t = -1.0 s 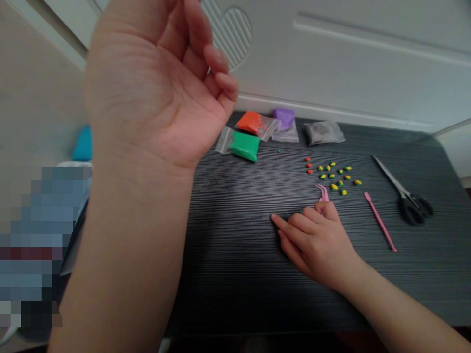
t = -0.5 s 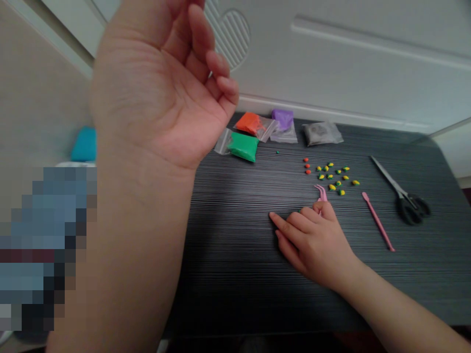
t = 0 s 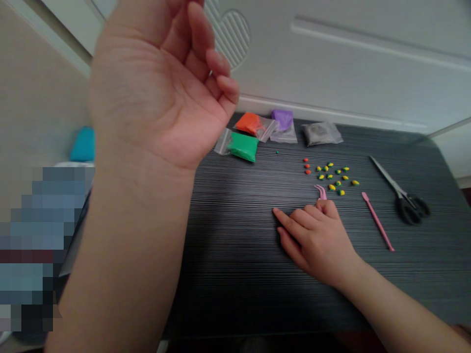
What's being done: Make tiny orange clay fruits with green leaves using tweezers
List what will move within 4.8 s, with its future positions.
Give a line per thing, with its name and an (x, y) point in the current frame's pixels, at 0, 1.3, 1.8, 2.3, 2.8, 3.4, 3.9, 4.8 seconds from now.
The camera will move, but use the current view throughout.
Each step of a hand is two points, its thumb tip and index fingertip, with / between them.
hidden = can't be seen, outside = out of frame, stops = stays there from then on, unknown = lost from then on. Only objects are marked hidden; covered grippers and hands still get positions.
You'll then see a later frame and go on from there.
pink curved tweezers: (322, 195) (322, 195) (322, 195) (322, 195) (338, 225) (400, 217) (417, 221) (350, 208)
tiny orange clay fruit: hidden outside (370, 138) hidden hidden hidden hidden hidden
left hand: outside outside/(248, 11) (358, 150)/(386, 130) (320, 195)/(324, 200) (262, 183)/(260, 176) (261, 182)/(262, 175) (263, 184)/(264, 175) (264, 182)/(266, 175)
right hand: (283, 233)/(273, 212) (326, 195)/(318, 184) (332, 193)/(321, 185) (353, 187)/(340, 180) (333, 208)/(337, 211) (381, 195)/(373, 179) (378, 201)/(402, 172) (315, 214)/(308, 211)

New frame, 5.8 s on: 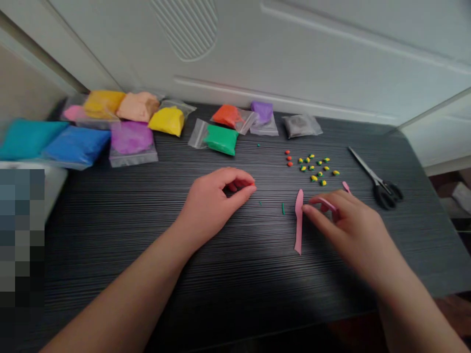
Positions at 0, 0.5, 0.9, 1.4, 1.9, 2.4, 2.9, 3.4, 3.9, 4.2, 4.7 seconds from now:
pink curved tweezers: (328, 205) (326, 211) (295, 217) (287, 215) (287, 216) (289, 215) (298, 211) (289, 215) stops
pink plastic clay knife: (299, 222) (309, 209) (272, 205) (268, 200) (267, 201) (267, 201) (275, 197) (268, 201) stops
left hand: (253, 189)/(254, 186) (252, 186)/(254, 183) (243, 174)/(244, 170) (244, 174)/(244, 170) (244, 174)/(244, 170) (244, 174)/(244, 169) (244, 172)/(240, 172) (243, 172)/(240, 167) stops
right hand: (310, 210)/(310, 205) (313, 215)/(316, 216) (295, 209)/(275, 203) (284, 205)/(275, 197) (282, 206)/(274, 199) (284, 207)/(273, 199) (288, 202)/(280, 194) (284, 207)/(275, 200) stops

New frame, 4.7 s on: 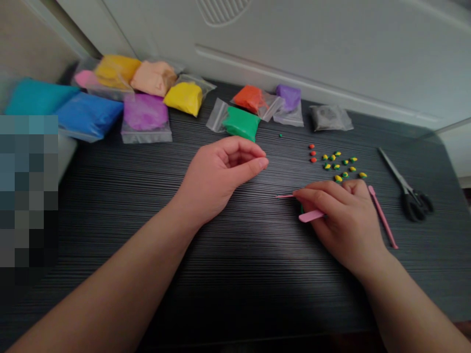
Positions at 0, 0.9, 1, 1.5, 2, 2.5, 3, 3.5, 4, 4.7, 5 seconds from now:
pink curved tweezers: (313, 215) (299, 215) (299, 216) (304, 213) (304, 213) (299, 214) (300, 213) (303, 212) (303, 213) (298, 213) (326, 199)
pink plastic clay knife: (288, 195) (278, 195) (278, 196) (281, 194) (281, 195) (279, 195) (279, 195) (283, 195) (285, 194) (280, 193) (306, 185)
right hand: (306, 205)/(295, 195) (300, 205)/(285, 194) (299, 206)/(285, 195) (301, 206)/(287, 193) (300, 206)/(287, 195) (299, 205)/(285, 195) (300, 205)/(287, 196) (300, 206)/(289, 195) (301, 204)/(288, 195) (299, 204)/(286, 194) (314, 195)/(311, 187)

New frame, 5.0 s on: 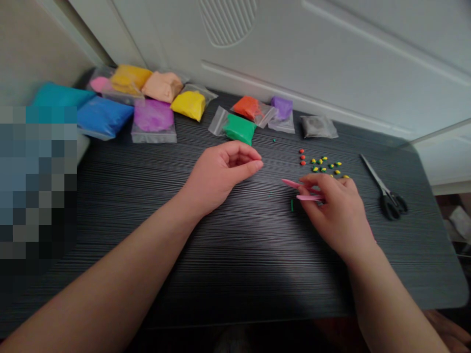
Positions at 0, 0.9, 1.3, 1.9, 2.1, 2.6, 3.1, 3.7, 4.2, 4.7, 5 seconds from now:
pink curved tweezers: (312, 197) (405, 200) (341, 189) (342, 189) (343, 183) (329, 193) (322, 198) (339, 177) (337, 175) (316, 171) (322, 178)
pink plastic clay knife: (296, 185) (303, 206) stops
left hand: (263, 164)/(263, 162) (265, 162)/(264, 163) (265, 162)/(262, 159) (255, 155)/(259, 147) stops
right hand: (302, 193)/(300, 187) (407, 180)/(348, 182) (347, 176)/(325, 188) (311, 187)/(306, 185) (317, 185)/(306, 185) (296, 198)/(292, 194) (292, 200)/(289, 199) (309, 183)/(306, 179) (308, 184)/(304, 183) (291, 178)/(296, 178) (294, 186)/(295, 183)

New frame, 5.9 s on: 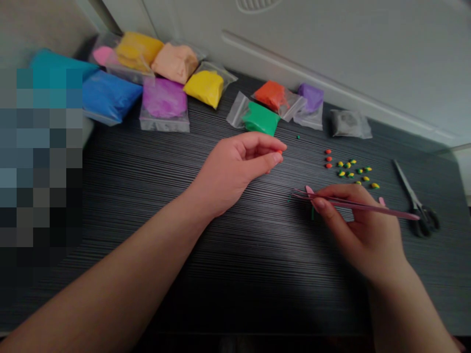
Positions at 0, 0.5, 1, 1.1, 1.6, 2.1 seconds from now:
pink curved tweezers: (355, 206) (357, 207) (352, 206) (351, 206) (346, 212) (353, 216)
right hand: (317, 209)/(317, 197) (315, 208)/(317, 198) (310, 206)/(314, 198) (309, 207)/(313, 198) (306, 210)/(309, 199) (311, 213)/(311, 199)

